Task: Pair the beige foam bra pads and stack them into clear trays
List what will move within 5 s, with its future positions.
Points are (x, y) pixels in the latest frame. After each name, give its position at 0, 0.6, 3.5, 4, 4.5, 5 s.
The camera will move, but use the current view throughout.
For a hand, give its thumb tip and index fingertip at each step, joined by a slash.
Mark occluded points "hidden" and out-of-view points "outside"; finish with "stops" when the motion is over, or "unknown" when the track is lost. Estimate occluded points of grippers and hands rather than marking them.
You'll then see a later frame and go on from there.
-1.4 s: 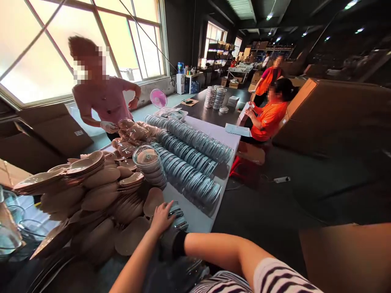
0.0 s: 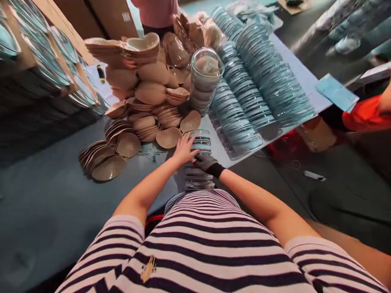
stack of clear trays filled with bra pads: (199, 159) (196, 160) (221, 130) stops
small stack of beige bra pad pairs: (180, 130) (180, 130) (180, 130) (180, 132) (181, 135) (133, 163)
left hand: (198, 157)/(196, 142) (193, 191)/(192, 174) (183, 148)/(177, 145) (169, 141)/(167, 138) (170, 144)/(170, 137) (112, 178)/(108, 174)
right hand: (203, 162)/(202, 163) (207, 186)/(205, 184) (220, 138)/(224, 125) (195, 155)/(195, 149) (183, 130)/(175, 140) (139, 154)/(140, 156)

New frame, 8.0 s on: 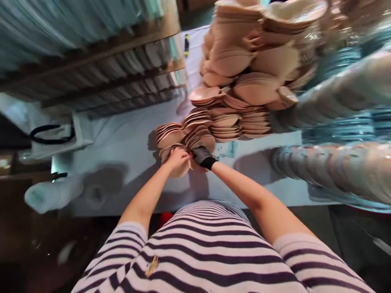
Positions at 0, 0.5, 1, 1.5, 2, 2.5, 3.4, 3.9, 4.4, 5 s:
small stack of beige bra pad pairs: (190, 161) (188, 163) (187, 161) (189, 165) (188, 164) (188, 163) (188, 166) (189, 168) (193, 174) (192, 177)
left hand: (187, 159)/(188, 162) (186, 156)/(187, 160) (187, 159)/(188, 164) (190, 165)/(187, 163) (188, 165)/(189, 168) (188, 167)/(189, 171) (185, 162)/(186, 161) (186, 161)/(189, 163) stops
right hand: (191, 155)/(193, 152) (192, 155)/(191, 155) (190, 157)/(189, 158) (197, 156)/(195, 156) (190, 165)/(190, 164) (191, 167)/(190, 167) (187, 157)/(187, 157) (189, 160)/(190, 160) stops

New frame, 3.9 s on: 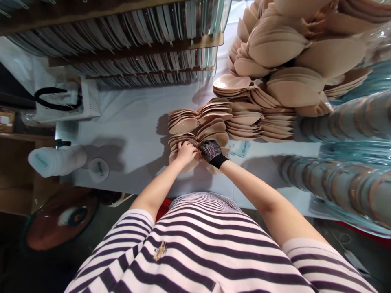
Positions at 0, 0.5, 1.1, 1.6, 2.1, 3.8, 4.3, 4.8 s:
small stack of beige bra pad pairs: (198, 159) (200, 165) (199, 167) (200, 171) (202, 172) (210, 177) (203, 170) (200, 172)
right hand: (200, 151)/(200, 151) (202, 150)/(202, 151) (201, 150)/(200, 150) (199, 152)/(199, 152) (201, 151)/(200, 151) (202, 158)/(202, 156) (200, 154)/(200, 154) (201, 153)/(199, 154)

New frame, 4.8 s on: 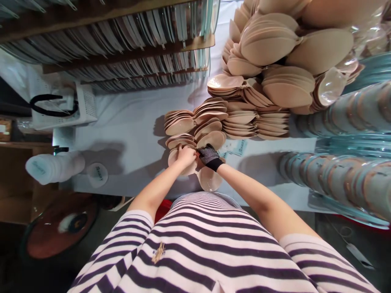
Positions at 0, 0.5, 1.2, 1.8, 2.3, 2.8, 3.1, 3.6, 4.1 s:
small stack of beige bra pad pairs: (198, 172) (190, 170) stops
left hand: (195, 156)/(196, 160) (191, 151)/(192, 149) (193, 151)/(194, 153) (193, 151)/(194, 154) (196, 147)/(197, 146) (195, 146)/(196, 149) (196, 145)/(197, 149) (199, 142)/(199, 147) (188, 138)/(189, 138)

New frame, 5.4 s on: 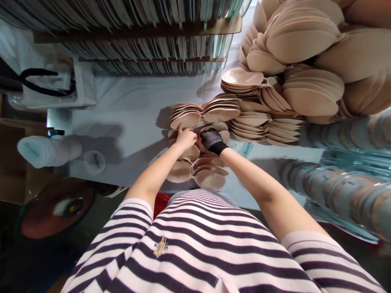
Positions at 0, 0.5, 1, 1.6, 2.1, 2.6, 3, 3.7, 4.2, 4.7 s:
stack of beige bra pad pairs: (199, 142) (199, 142) (199, 143) (198, 144) (197, 144) (196, 145) stops
right hand: (200, 139)/(200, 138) (201, 141)/(200, 141) (199, 141)/(201, 141) (203, 140)/(202, 140) (201, 142)/(201, 142) (203, 140)/(200, 141) (203, 143)/(203, 143) (196, 137)/(196, 135) (195, 140)/(196, 140) (202, 126)/(202, 124)

